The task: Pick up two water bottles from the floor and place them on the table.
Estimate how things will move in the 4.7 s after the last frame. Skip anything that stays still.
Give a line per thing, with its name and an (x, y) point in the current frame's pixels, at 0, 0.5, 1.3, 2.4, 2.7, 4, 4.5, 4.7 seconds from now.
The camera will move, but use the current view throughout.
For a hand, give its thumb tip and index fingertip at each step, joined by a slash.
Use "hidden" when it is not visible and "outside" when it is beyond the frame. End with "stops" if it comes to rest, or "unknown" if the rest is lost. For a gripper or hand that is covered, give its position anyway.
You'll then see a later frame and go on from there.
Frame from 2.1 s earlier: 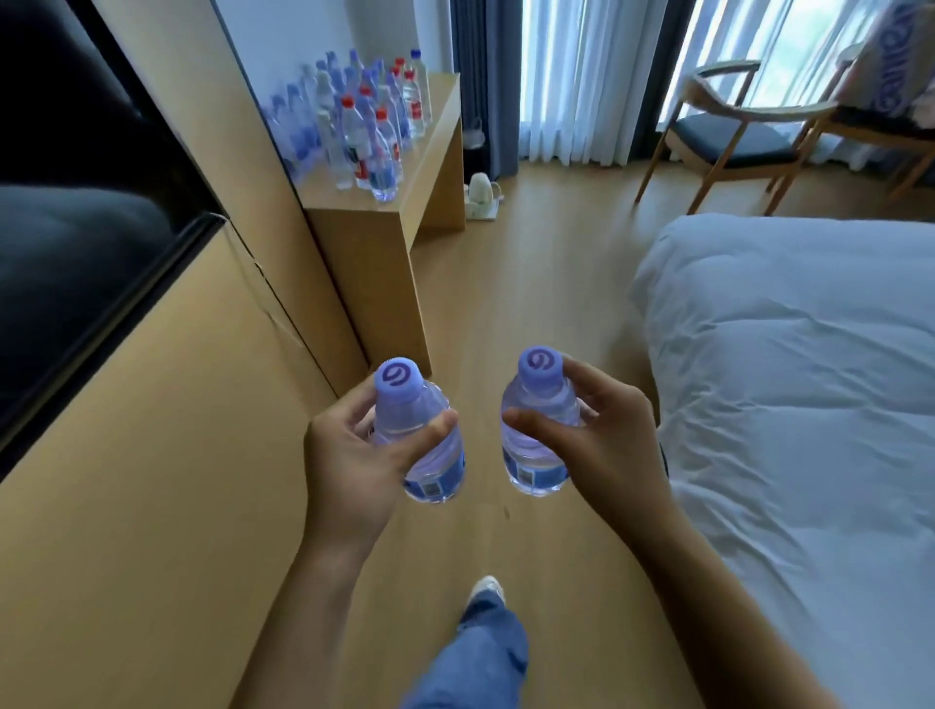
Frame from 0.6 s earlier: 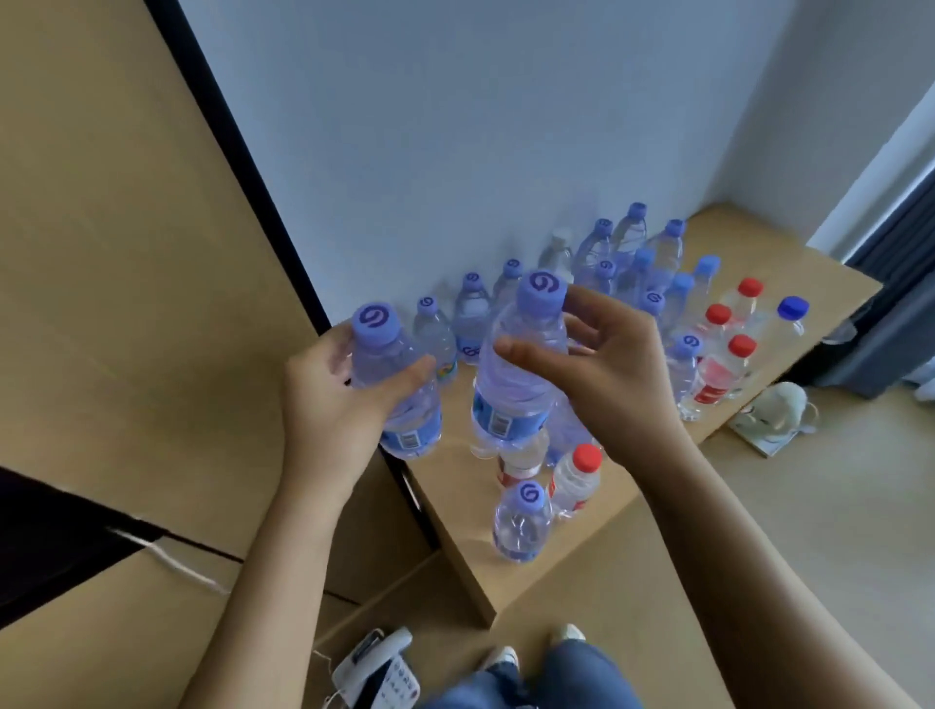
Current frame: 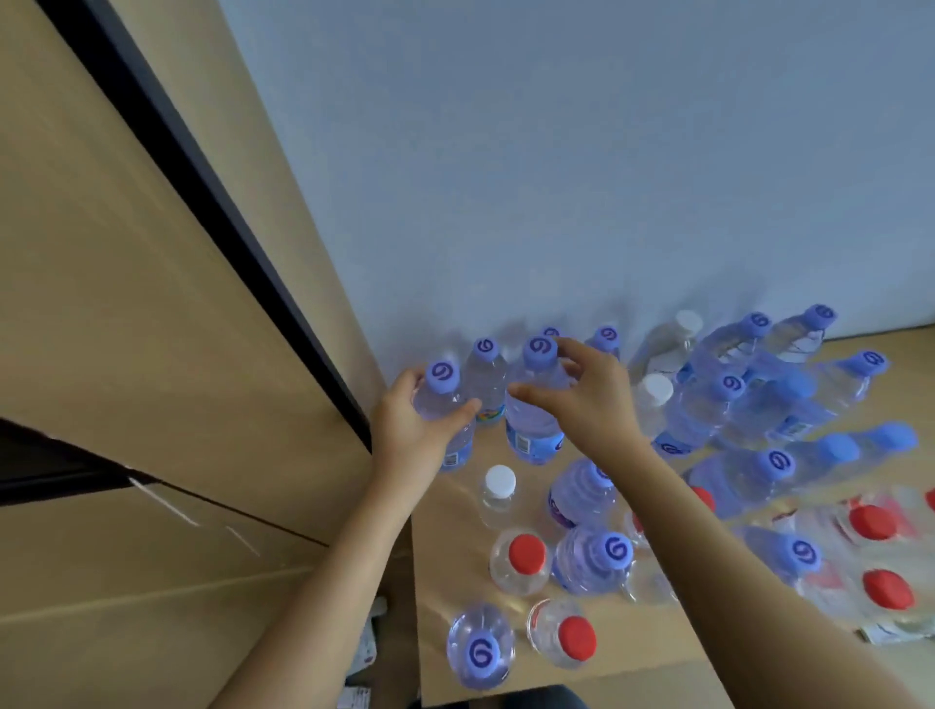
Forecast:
purple-capped water bottle: (446, 417) (461, 431) (443, 458) hidden hidden hidden hidden hidden
purple-capped water bottle: (536, 402) (528, 425) (532, 426) hidden hidden hidden hidden hidden
left hand: (480, 404)/(453, 383) (487, 427)/(461, 410) (366, 493)/(323, 451) unknown
right hand: (514, 385)/(531, 364) (511, 429)/(528, 403) (408, 460)/(406, 406) outside unknown

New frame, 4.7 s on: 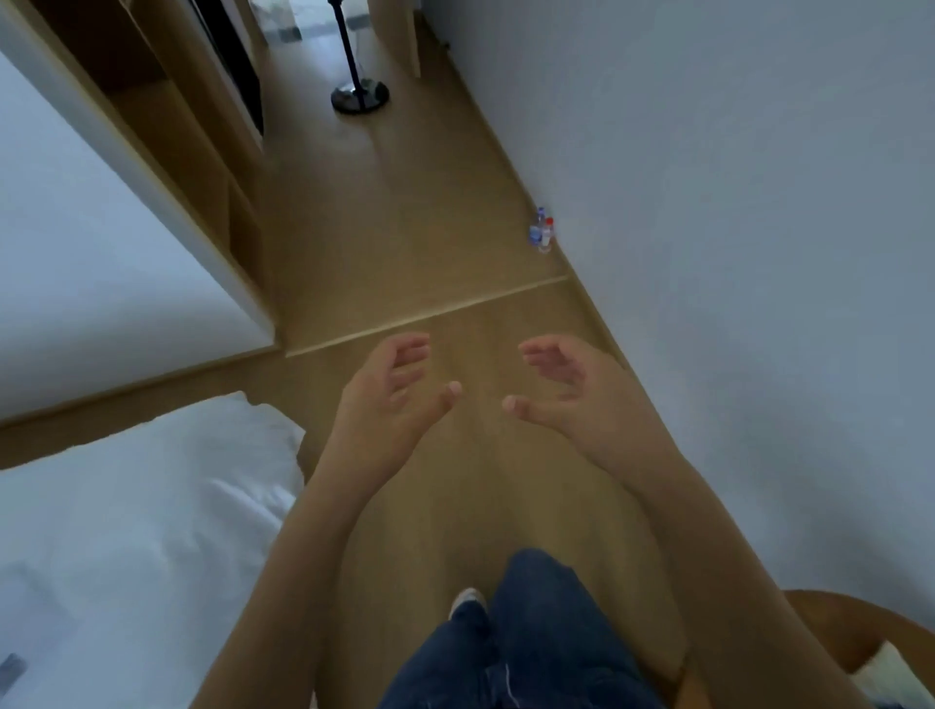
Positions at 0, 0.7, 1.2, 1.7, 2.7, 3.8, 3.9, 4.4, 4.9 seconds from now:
purple-capped water bottle: (538, 228) (538, 228) (538, 228) (538, 228) (538, 228) (531, 197) (532, 181) (565, 73) (536, 0)
small red-capped water bottle: (548, 234) (548, 234) (548, 234) (548, 234) (548, 234) (542, 215) (543, 201) (563, 107) (502, 49)
left hand: (461, 383)/(432, 334) (503, 101)/(491, 86) (477, 53)/(477, 45) (500, 49)/(504, 45) (526, 166)/(532, 164) (526, 204)/(534, 200) (527, 187)/(540, 182) (554, 82)/(572, 78) (512, 8)/(542, 9)
right hand: (498, 402)/(515, 345) (536, 102)/(550, 89) (511, 57)/(528, 50) (519, 60)/(536, 62) (535, 172)/(549, 176) (532, 210)/(547, 215) (533, 196)/(548, 201) (553, 99)/(570, 105) (500, 36)/(512, 47)

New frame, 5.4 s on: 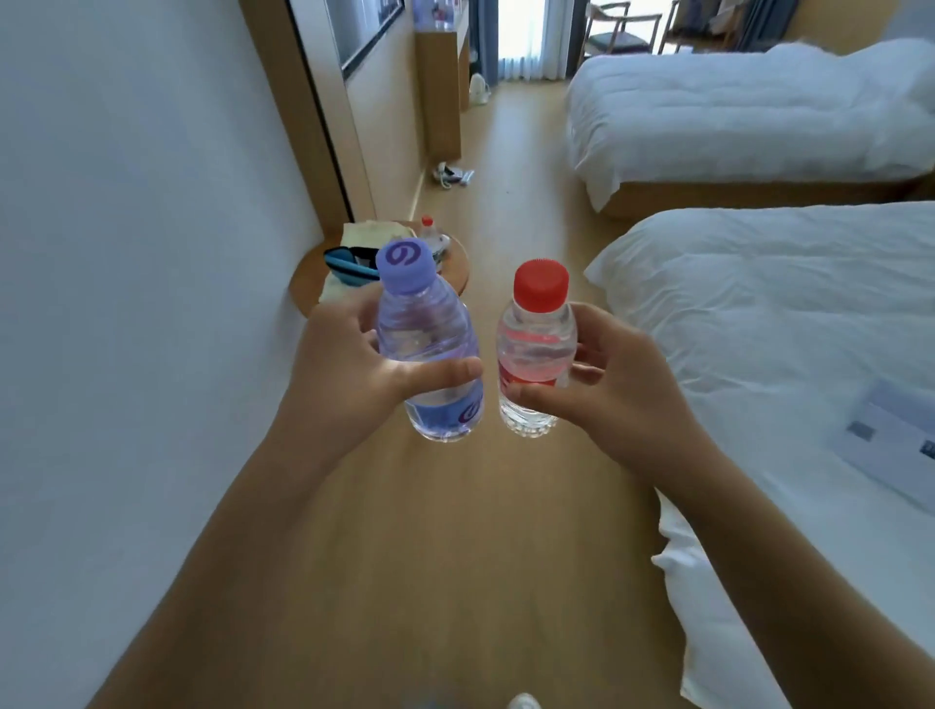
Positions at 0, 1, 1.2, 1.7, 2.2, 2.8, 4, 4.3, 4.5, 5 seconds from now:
purple-capped water bottle: (428, 344) (567, 8) outside outside outside outside outside outside outside outside
small red-capped water bottle: (535, 351) (611, 0) outside outside outside outside outside outside outside outside
left hand: (479, 364)/(451, 310) outside outside outside outside outside outside outside outside outside
right hand: (499, 388)/(519, 316) (599, 17)/outside outside outside outside outside outside outside outside outside

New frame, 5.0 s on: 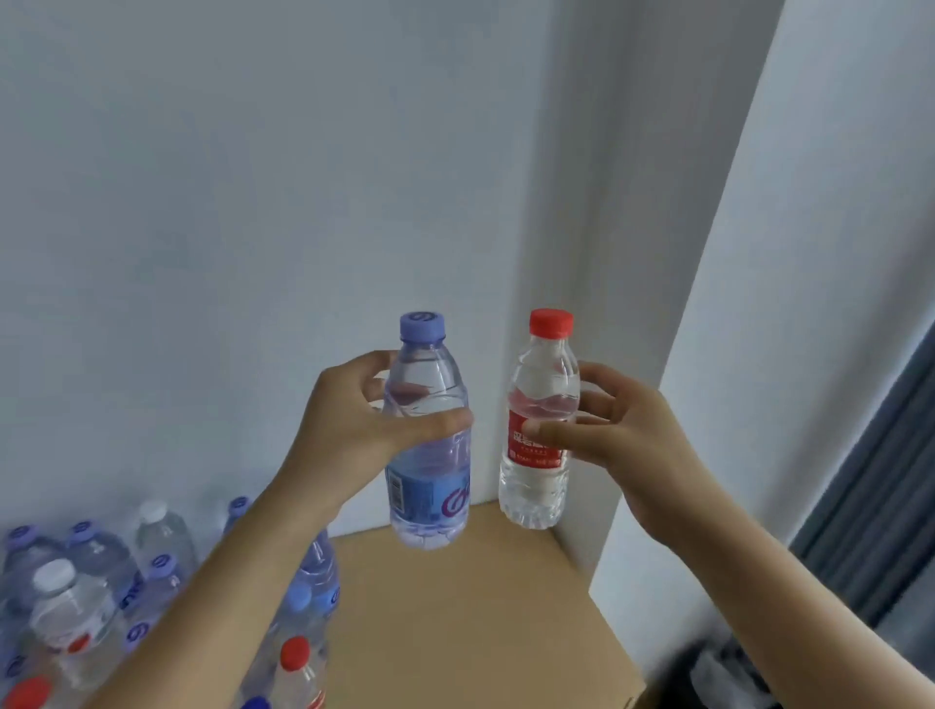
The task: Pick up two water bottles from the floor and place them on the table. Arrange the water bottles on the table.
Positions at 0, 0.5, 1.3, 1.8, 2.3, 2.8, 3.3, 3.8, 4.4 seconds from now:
purple-capped water bottle: (427, 431) (364, 451) (365, 568) (357, 578) (359, 590) (362, 577) (367, 382) (410, 192) (477, 105)
small red-capped water bottle: (539, 420) (416, 416) (374, 521) (374, 541) stops
left hand: (464, 416)/(437, 376) (395, 445)/(357, 418) (389, 562)/(351, 553) (379, 569)/(342, 565) (377, 598)/(353, 560) (370, 618)/(332, 581) (406, 430)/(359, 392) (443, 262)/(410, 220) (506, 157)/(497, 153)
right hand: (531, 437)/(542, 377) (408, 427)/(416, 389) (373, 538)/(374, 507) (374, 564)/(374, 525) (374, 588)/(358, 558) (356, 600)/(347, 560) (356, 358)/(345, 352) (386, 143)/(379, 139) (468, 25)/(455, 29)

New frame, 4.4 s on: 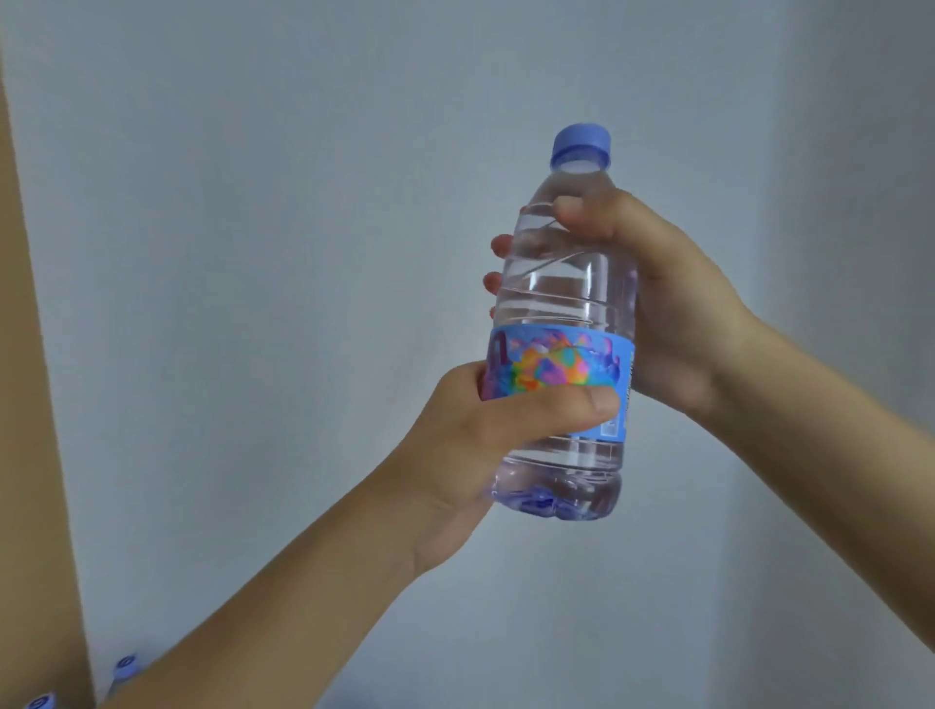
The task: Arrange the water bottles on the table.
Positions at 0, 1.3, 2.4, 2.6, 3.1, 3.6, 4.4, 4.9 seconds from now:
purple-capped water bottle: (564, 325) (632, 313) (718, 385) (732, 451) (774, 692) outside outside outside
left hand: (609, 414)/(617, 386) (700, 436)/(669, 362) (767, 547)/(736, 460) (780, 605)/(744, 518) outside outside outside outside
right hand: (546, 219)/(525, 229) (600, 207)/(607, 206) (691, 284)/(648, 275) (715, 344)/(671, 334) (747, 640)/(736, 596) outside outside outside

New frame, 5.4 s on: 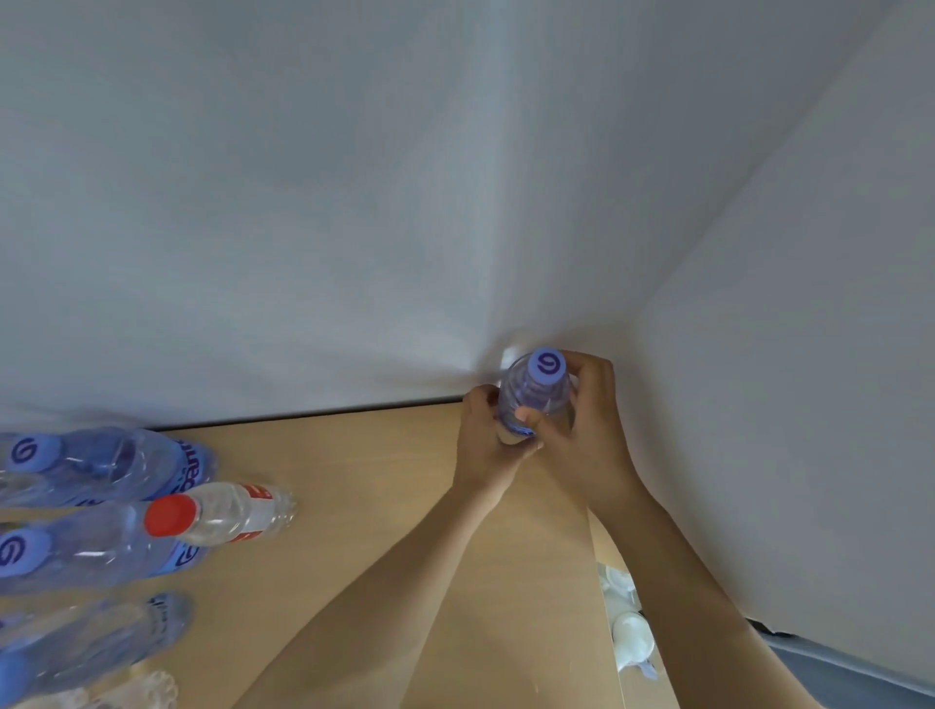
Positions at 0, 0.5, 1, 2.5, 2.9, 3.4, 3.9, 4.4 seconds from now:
purple-capped water bottle: (533, 395) (495, 425) (495, 425) (495, 425) (495, 425) (495, 425) (495, 425) hidden
purple-capped water bottle: (99, 545) (99, 545) (99, 545) outside outside outside outside outside
left hand: (540, 438)/(510, 400) (404, 454)/(362, 400) outside outside outside unknown
right hand: (519, 412)/(548, 362) (481, 411)/(525, 324) (45, 551)/(32, 453) unknown

